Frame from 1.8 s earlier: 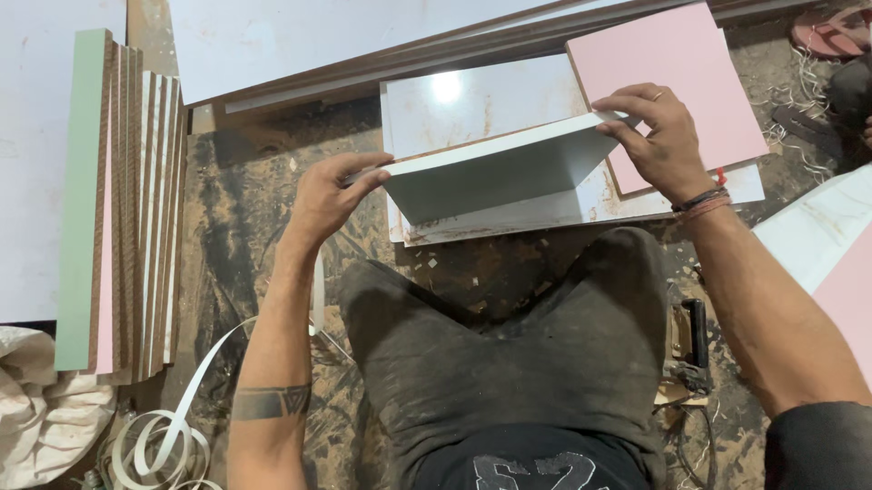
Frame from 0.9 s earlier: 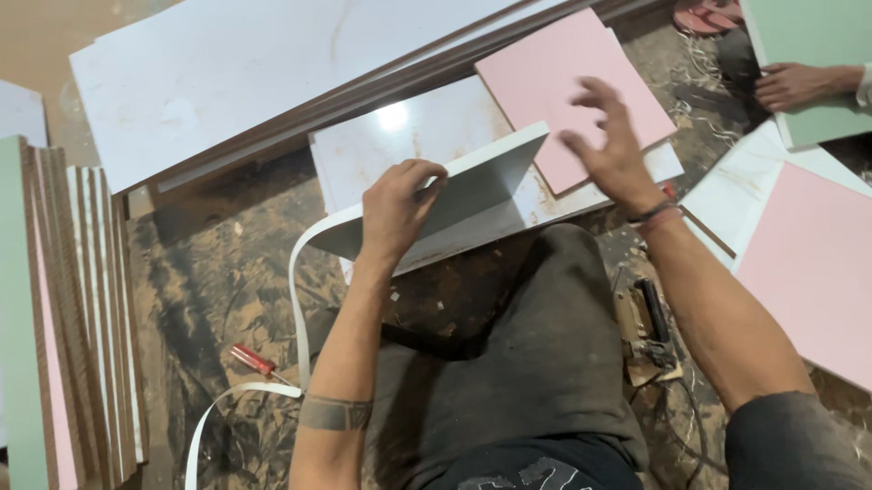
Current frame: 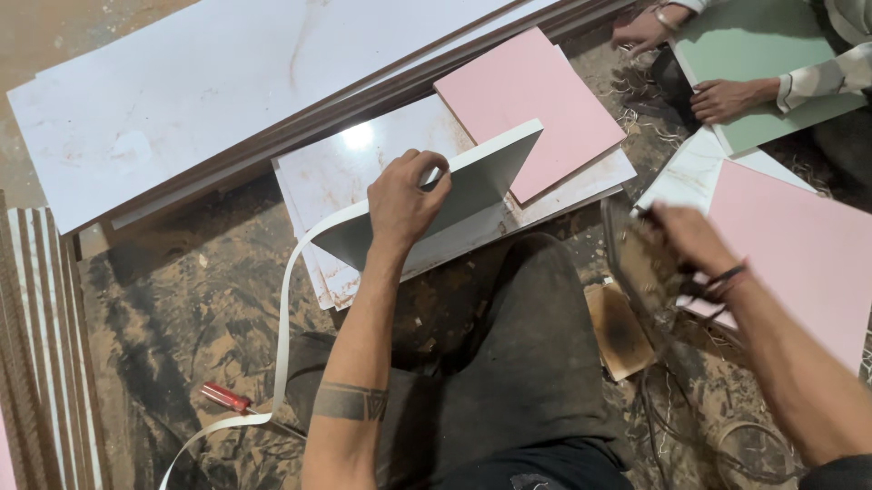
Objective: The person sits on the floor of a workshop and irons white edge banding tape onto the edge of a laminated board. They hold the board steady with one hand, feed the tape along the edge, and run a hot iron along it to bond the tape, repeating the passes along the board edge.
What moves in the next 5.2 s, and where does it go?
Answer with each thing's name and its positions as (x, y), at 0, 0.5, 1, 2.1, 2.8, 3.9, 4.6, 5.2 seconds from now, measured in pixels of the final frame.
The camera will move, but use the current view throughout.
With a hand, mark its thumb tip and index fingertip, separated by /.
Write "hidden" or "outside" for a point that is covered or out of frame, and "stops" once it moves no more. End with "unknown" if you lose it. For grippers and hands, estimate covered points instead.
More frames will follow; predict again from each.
green laminated board: (461, 191) (461, 179) (453, 197) (399, 220) (422, 197) (442, 204) (450, 204) (441, 207)
white edge banding tape: (283, 313) (289, 308) (279, 332) (204, 423) (201, 421) (210, 428) (249, 409) (251, 386)
metal iron with black handle: (647, 269) (577, 112) (486, 150) (411, 179) (553, 105) (332, 221) (327, 225) (322, 223)
left hand: (446, 176)/(443, 174) (449, 160)/(447, 157) (445, 167)/(443, 161) (337, 223)/(338, 219) (321, 227)/(317, 223) (312, 220)/(316, 226) (330, 213)/(331, 218) (329, 226)/(323, 214)
right hand: (650, 196)/(649, 227) (572, 18)/(583, 64) (459, 62)/(484, 90) (367, 97)/(407, 120) (556, 26)/(556, 16) (290, 126)/(326, 131) (286, 121)/(337, 130) (280, 133)/(313, 142)

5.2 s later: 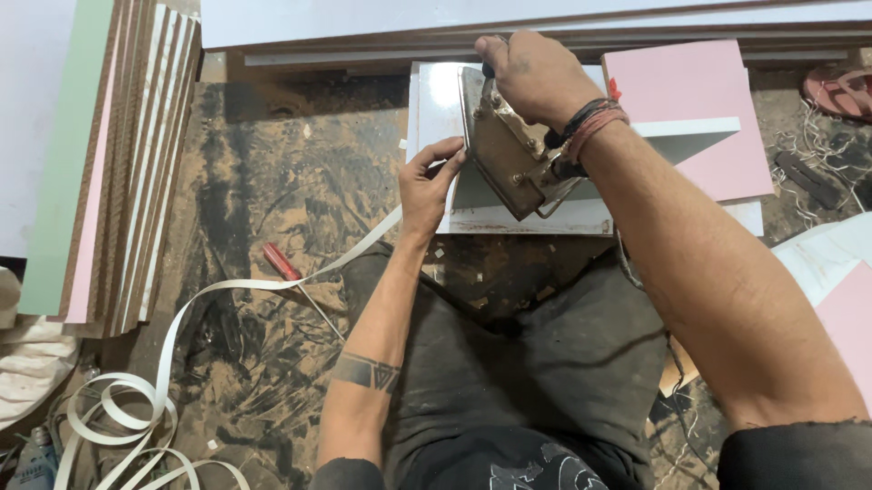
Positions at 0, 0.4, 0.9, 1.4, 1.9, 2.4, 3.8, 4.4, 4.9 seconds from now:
green laminated board: (579, 188) (578, 187) (539, 172) (565, 166) (570, 187) (549, 168) stops
white edge banding tape: (327, 268) (330, 264) (344, 256) (358, 247) (345, 251) (351, 249) (353, 252) (337, 278) (342, 281)
metal iron with black handle: (514, 147) (515, 143) (617, 135) (779, 134) (512, 147) (657, 130) (729, 138) outside (671, 345)
left hand: (462, 156)/(461, 142) (464, 153)/(458, 148) (459, 156)/(443, 127) (455, 155)/(450, 135) (454, 156)/(453, 140) (455, 155)/(451, 139) (452, 159)/(450, 144) (430, 156)/(433, 150) (433, 158)/(435, 150)
right hand: (482, 41)/(495, 67) (480, 41)/(508, 75) (616, 75)/(607, 47) (780, 68)/(782, 45) (463, 52)/(492, 71) (651, 57)/(638, 45) (710, 56)/(699, 39) (738, 441)/(737, 472) (690, 299)/(681, 309)

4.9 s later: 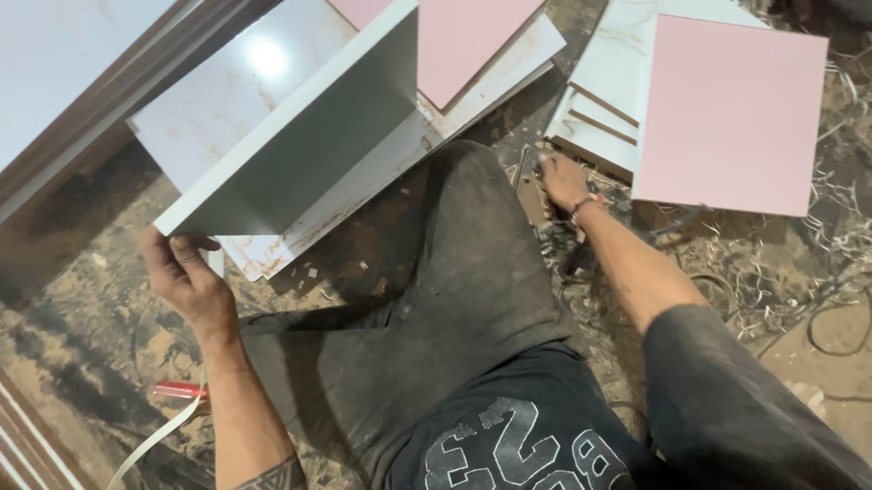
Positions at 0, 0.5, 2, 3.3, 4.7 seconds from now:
green laminated board: (311, 140) (312, 150) (330, 140) (366, 128) (312, 145)
white edge banding tape: (184, 415) (174, 396) (167, 403) (197, 351) (135, 432)
metal iron with black handle: (548, 204) (527, 203) stops
left hand: (176, 233)/(178, 219) (191, 231)/(191, 216) (221, 228)/(220, 220) (359, 29)/outside (163, 152)/(176, 146)

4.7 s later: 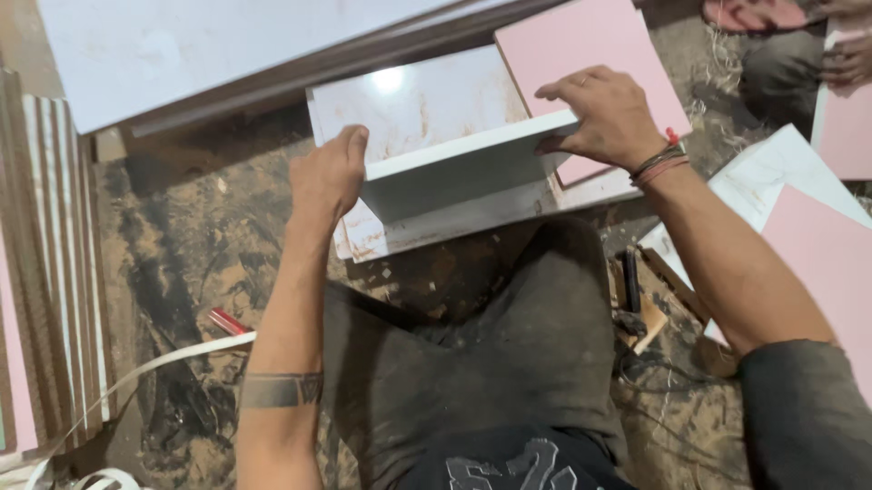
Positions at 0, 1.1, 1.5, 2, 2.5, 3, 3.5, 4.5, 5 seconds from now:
green laminated board: (466, 174) (448, 185) (462, 177) (463, 179) (492, 171) (523, 169) (524, 171) (478, 189) (475, 192)
white edge banding tape: (225, 343) (179, 306) (193, 360) (219, 345) (291, 281) (302, 275) (286, 279) (271, 322) (217, 414)
metal iron with black handle: (627, 293) (627, 293) (627, 293) (627, 293) (627, 293) (629, 299) (743, 176) (565, 142) (552, 134)
left hand: (359, 133)/(361, 131) (364, 188)/(355, 160) (349, 167)/(339, 151) (390, 166)/(375, 133) (470, 146)/(462, 143) (506, 150)/(502, 146) (509, 143)/(500, 139) (436, 157)/(433, 153) (386, 173)/(385, 169)
right hand: (539, 153)/(544, 94) (542, 139)/(543, 110) (569, 118)/(578, 85) (560, 116)/(562, 96) (640, 143)/(660, 117) (618, 241)/(615, 256) (771, 98)/(758, 127) (536, 15)/(565, 25) (529, 29)/(545, 20)

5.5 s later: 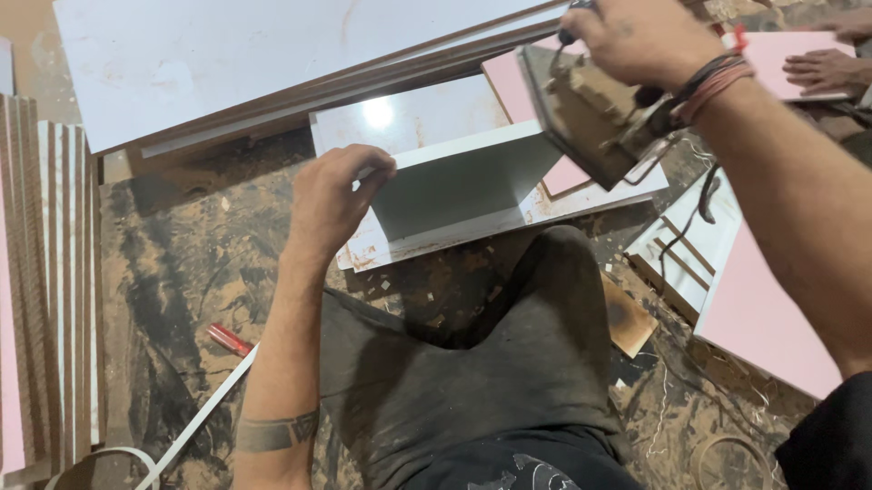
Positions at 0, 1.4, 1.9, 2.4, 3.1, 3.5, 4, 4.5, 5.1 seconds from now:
green laminated board: (466, 180) (463, 177) (435, 203) (431, 210) (438, 211) (442, 212) (452, 212) (458, 208) (440, 199)
white edge banding tape: (234, 377) (210, 405) (225, 373) (230, 362) (225, 365) (239, 350) (242, 349) (247, 344) (251, 330)
metal iron with black handle: (589, 116) (625, 108) (436, 145) (396, 148) (392, 143) (401, 142) (387, 146) (387, 145) (434, 136)
left hand: (387, 170)/(388, 166) (359, 166)/(356, 158) (367, 165)/(359, 156) (374, 172)/(335, 134) (355, 147)/(355, 159) (369, 151)/(368, 169) (366, 168)/(361, 145) stops
right hand: (570, 21)/(578, 23) (622, 8)/(647, 31) (404, 49)/(448, 61) (385, 55)/(389, 54) (380, 45)/(384, 44) (402, 58)/(400, 50) (359, 45)/(375, 44) (352, 53)/(381, 51) (403, 39)/(444, 41)

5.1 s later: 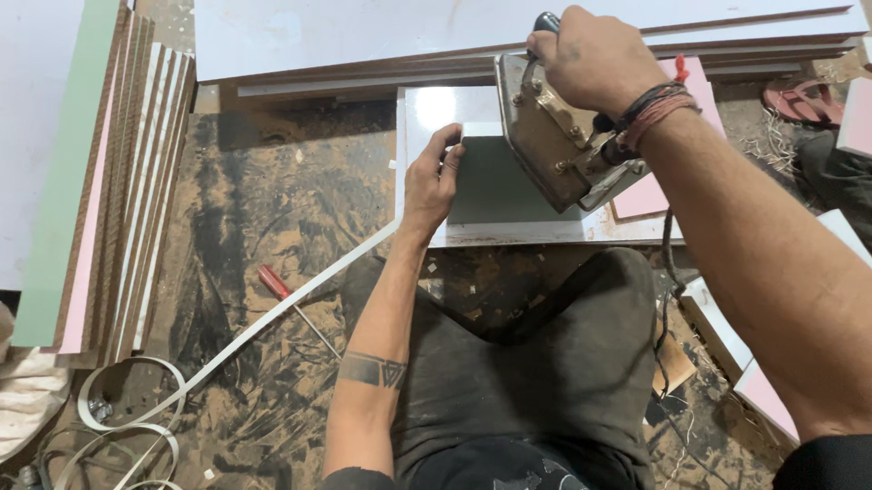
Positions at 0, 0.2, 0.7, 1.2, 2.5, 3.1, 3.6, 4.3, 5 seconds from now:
green laminated board: (525, 197) (544, 211) (541, 185) (541, 179) (534, 175) (548, 173) (556, 185) (566, 203) (587, 184)
white edge banding tape: (320, 278) (318, 286) (333, 283) (338, 275) (336, 315) (359, 312) (364, 276) (341, 274) (339, 280)
metal iron with black handle: (559, 133) (520, 137) (642, 133) (675, 132) (777, 463) (657, 340) (734, 299) stops
left hand: (462, 147)/(459, 127) (457, 151)/(457, 132) (453, 150)/(454, 135) (456, 148)/(457, 134) (426, 150)/(429, 138) (443, 167)/(444, 155) (466, 175)/(467, 160) (475, 171)/(476, 155) (460, 178)/(468, 185)
right hand: (537, 35)/(572, 44) (485, 39)/(518, 47) (613, 54)/(629, 59) (657, 37)/(685, 48) (762, 400)/(779, 406) (658, 294)/(669, 300) (680, 98)/(671, 98) (461, 120)/(471, 99) (397, 150)/(403, 99)

